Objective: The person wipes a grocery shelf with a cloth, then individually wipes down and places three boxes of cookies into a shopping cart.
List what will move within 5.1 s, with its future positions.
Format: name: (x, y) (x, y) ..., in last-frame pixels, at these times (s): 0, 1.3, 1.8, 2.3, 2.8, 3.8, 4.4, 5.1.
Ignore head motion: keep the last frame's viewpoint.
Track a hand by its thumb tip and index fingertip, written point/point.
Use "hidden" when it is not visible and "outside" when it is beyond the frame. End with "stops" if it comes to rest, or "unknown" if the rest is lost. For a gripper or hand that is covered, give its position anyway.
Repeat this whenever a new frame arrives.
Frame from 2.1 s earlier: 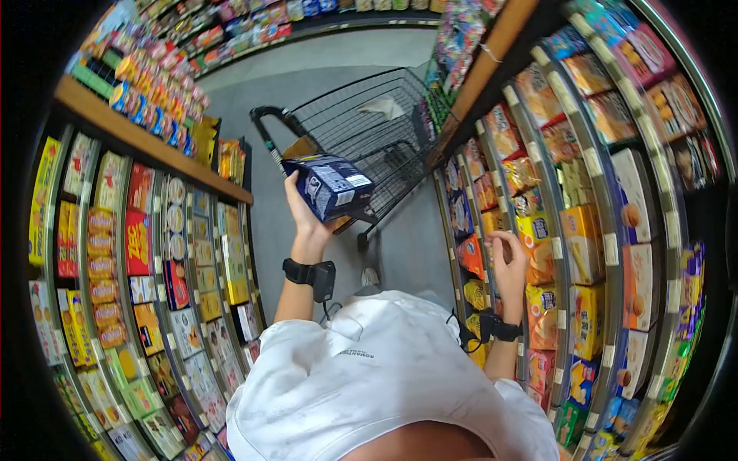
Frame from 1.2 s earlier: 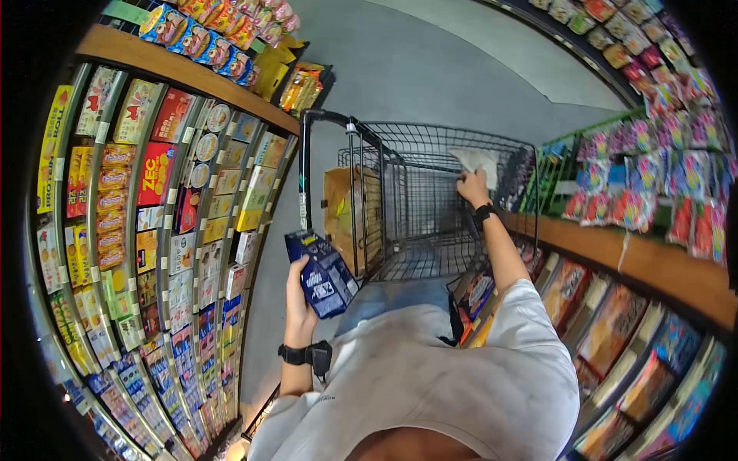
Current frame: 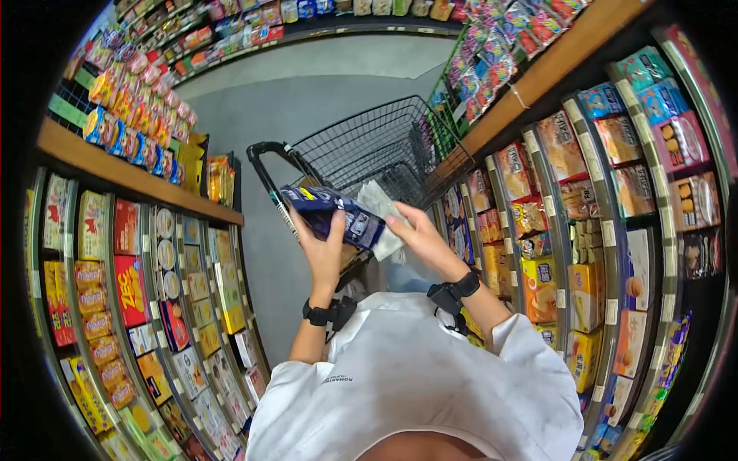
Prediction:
dark blue wafer bag: (336, 217) (411, 173) (411, 194) stops
white cleaning cloth: (381, 216) (518, 253) (514, 262) (510, 319) (561, 356) (573, 325) (489, 289) (488, 202)
dark brown Loacker wafer bag: hidden (701, 252) (701, 252) (701, 252) (704, 247) (586, 309) (481, 249) (375, 191)
left hand: (340, 213)/(297, 195) (412, 179)/(396, 151) (407, 201)/(405, 196) (577, 245)/(579, 237) (696, 299)/(719, 252) (599, 327)/(619, 278) (486, 286)/(467, 222) (390, 194)/(338, 174)
right hand: (385, 220)/(375, 213) (525, 259)/(523, 252) (520, 265)/(514, 259) (516, 323)/(514, 312) (566, 366)/(568, 352) (583, 329)/(585, 311) (500, 270)/(490, 257) (507, 204)/(497, 196)

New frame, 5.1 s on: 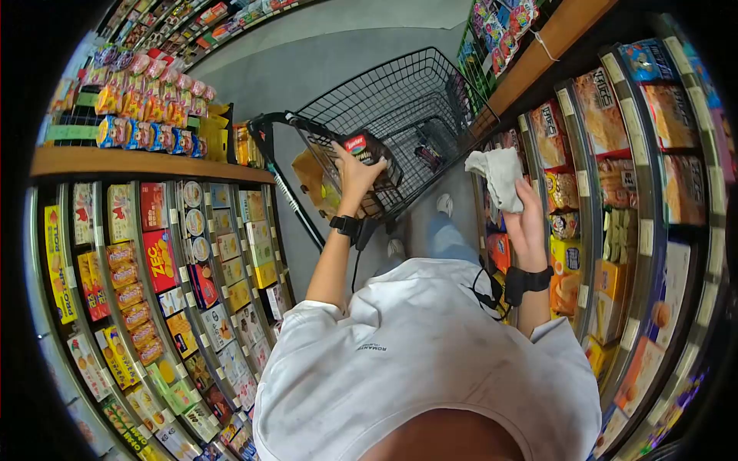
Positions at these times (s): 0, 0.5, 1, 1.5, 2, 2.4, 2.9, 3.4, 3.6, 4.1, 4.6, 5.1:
white cleaning cloth: (497, 175) (519, 142) (517, 170) (554, 292) (575, 343) (574, 358) (577, 355) (608, 331) (632, 321) (519, 244) (466, 225) (423, 201)
dark brown Loacker wafer bag: (372, 158) (397, 159) (421, 165) hidden hidden hidden hidden hidden hidden hidden hidden hidden
dark brown Loacker wafer bag: hidden hidden hidden hidden hidden hidden hidden (714, 327) (650, 293) (480, 175) (433, 187) (370, 169)
left hand: (386, 161)/(330, 142) (407, 179)/(385, 152) (407, 174)/(410, 156) (572, 231)/(583, 221) unknown
right hand: (519, 180)/(509, 169) (537, 143)/(528, 138) (543, 179)/(534, 165) (557, 299)/(563, 283) (577, 350)/(584, 333) (575, 367)/(584, 341) (580, 363)/(589, 337) (608, 348)/(612, 324) (631, 337)/(635, 310) (526, 238)/(517, 213) (466, 227)/(463, 193) (419, 177)/(402, 172)

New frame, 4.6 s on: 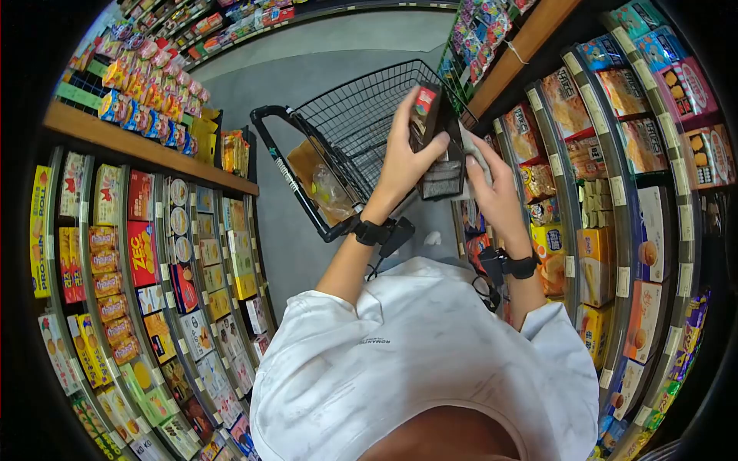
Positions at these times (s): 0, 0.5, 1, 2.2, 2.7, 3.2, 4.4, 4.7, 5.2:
white cleaning cloth: (472, 159) (429, 157) (484, 98) (550, 238) (577, 307) (586, 330) (526, 214) (486, 195) (422, 160)
dark brown Loacker wafer bag: (438, 141) (388, 123) (368, 121) hidden hidden hidden hidden (386, 173) (386, 173)
dark brown Loacker wafer bag: (717, 213) (717, 213) (717, 213) (717, 213) (717, 213) (719, 230) (501, 191) (457, 187) (367, 141)
left hand: (445, 138)/(416, 91) (405, 130)/(339, 82) (376, 117)/(338, 100) (570, 173)/(576, 170) (714, 269)/(727, 241) unknown
right hand: (473, 158)/(466, 135) (426, 136)/(409, 135) (498, 96)/(487, 93) (558, 243)/(556, 228) (580, 316)/(585, 292) (587, 338)/(593, 315) (531, 217)/(520, 203) (491, 194)/(484, 181) (430, 156)/(415, 162)

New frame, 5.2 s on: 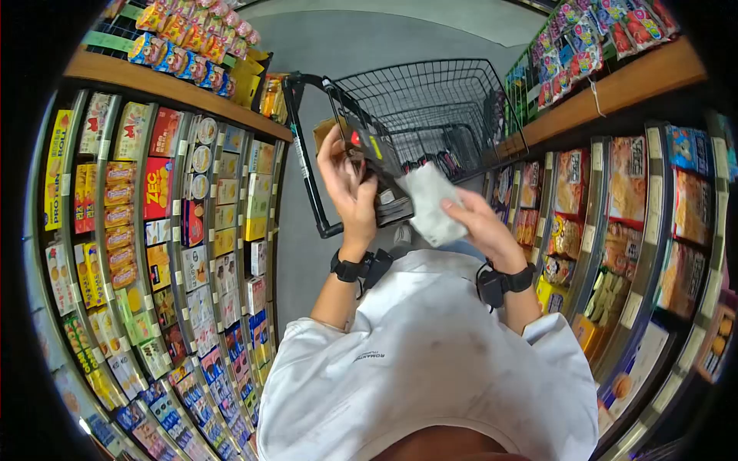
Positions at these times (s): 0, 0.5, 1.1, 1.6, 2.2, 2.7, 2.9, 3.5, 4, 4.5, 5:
white cleaning cloth: (434, 203) (523, 123) (515, 164) (498, 242) (493, 374) (483, 432) (488, 443) (526, 423) (530, 423) (523, 454) (484, 432)
dark brown Loacker wafer bag: (375, 167) (391, 156) (393, 172) (393, 182) stops
orange cookie box: hidden hidden hidden hidden hidden hidden hidden hidden hidden (601, 424) (521, 420)
black wire shopping cart: (406, 129) (406, 129) (406, 129) (414, 126) (415, 131) (418, 114) stops
left hand: (373, 178)/(340, 127) (399, 168)/(399, 128) (334, 132)/(312, 105) (304, 129)/(300, 128) (362, 164)/(350, 139) (637, 393)/(653, 383) unknown
right hand: (443, 203)/(427, 199) (539, 123)/(526, 116) (520, 179)/(525, 163) (490, 253)/(504, 233) (484, 387)/(505, 363) (475, 441)/(495, 427) (480, 450)/(499, 439) (516, 431)/(537, 421) (523, 431)/(541, 419) (511, 459)/(527, 453) (485, 437)/(503, 430)

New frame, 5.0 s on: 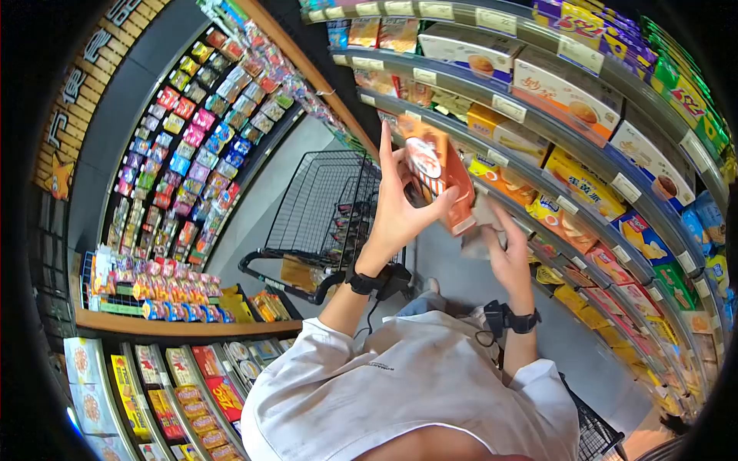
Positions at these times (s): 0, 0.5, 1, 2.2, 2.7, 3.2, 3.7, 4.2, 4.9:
white cleaning cloth: (480, 227) (346, 211) (287, 203) (453, 257) (459, 230) (373, 214) (314, 267) (303, 251) (290, 202)
orange cookie box: (436, 173) (327, 207) (305, 226) (403, 228) (440, 246) (385, 252) (289, 234) (272, 246) (280, 229)
left hand: (454, 193)/(389, 126) (290, 205)/(314, 189) (279, 222)/(283, 204) (382, 223)/(385, 202) (463, 251)/(443, 209) (389, 242)/(367, 203) (290, 238)/(264, 220) (254, 248)/(251, 242) (263, 224)/(265, 221)
right hand: (484, 227)/(486, 204) (353, 235)/(348, 206) (303, 220)/(285, 201) (447, 249)/(449, 229) (470, 245)/(462, 216) (403, 242)/(372, 216) (319, 260)/(306, 242) (300, 251)/(302, 237) (287, 200)/(285, 197)

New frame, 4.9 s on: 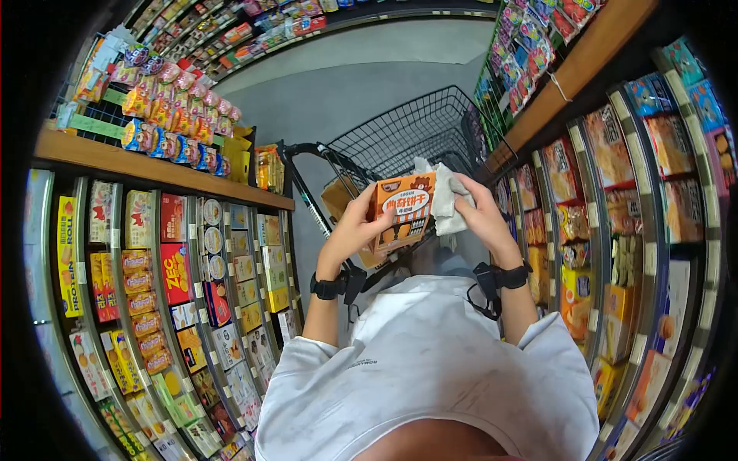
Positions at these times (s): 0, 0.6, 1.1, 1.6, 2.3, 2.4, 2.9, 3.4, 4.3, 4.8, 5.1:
white cleaning cloth: (447, 198) (462, 142) (422, 179) (365, 225) (411, 275) (428, 296) (479, 392) (470, 409) (452, 315) (426, 295) (409, 291)
orange cookie box: (402, 212) (416, 174) (343, 165) (324, 203) (377, 257) (389, 270) (450, 379) (453, 399) (400, 199) (386, 191) (382, 190)
black wire shopping cart: (392, 156) (392, 156) (392, 156) (392, 156) (392, 156) (392, 156) (392, 156) (392, 156) (392, 156) (392, 156) (410, 178)
left hand: (397, 206)/(394, 190) (413, 144)/(386, 125) (321, 151)/(297, 142) (307, 189)/(290, 168) (372, 257)/(379, 215) (372, 264)/(382, 229) (455, 374)/(463, 363) (470, 399)/(474, 387) (388, 199)/(389, 186) (376, 186)/(379, 165) (333, 158)/(321, 150)
right hand: (449, 198)/(442, 177) (472, 137)/(458, 124) (428, 172)/(413, 161) (367, 222)/(357, 202) (418, 277)/(421, 252) (432, 297)/(439, 271) (482, 390)/(491, 370) (473, 405)/(483, 382) (457, 322)/(467, 302) (431, 303)/(438, 290) (412, 293)/(411, 278)

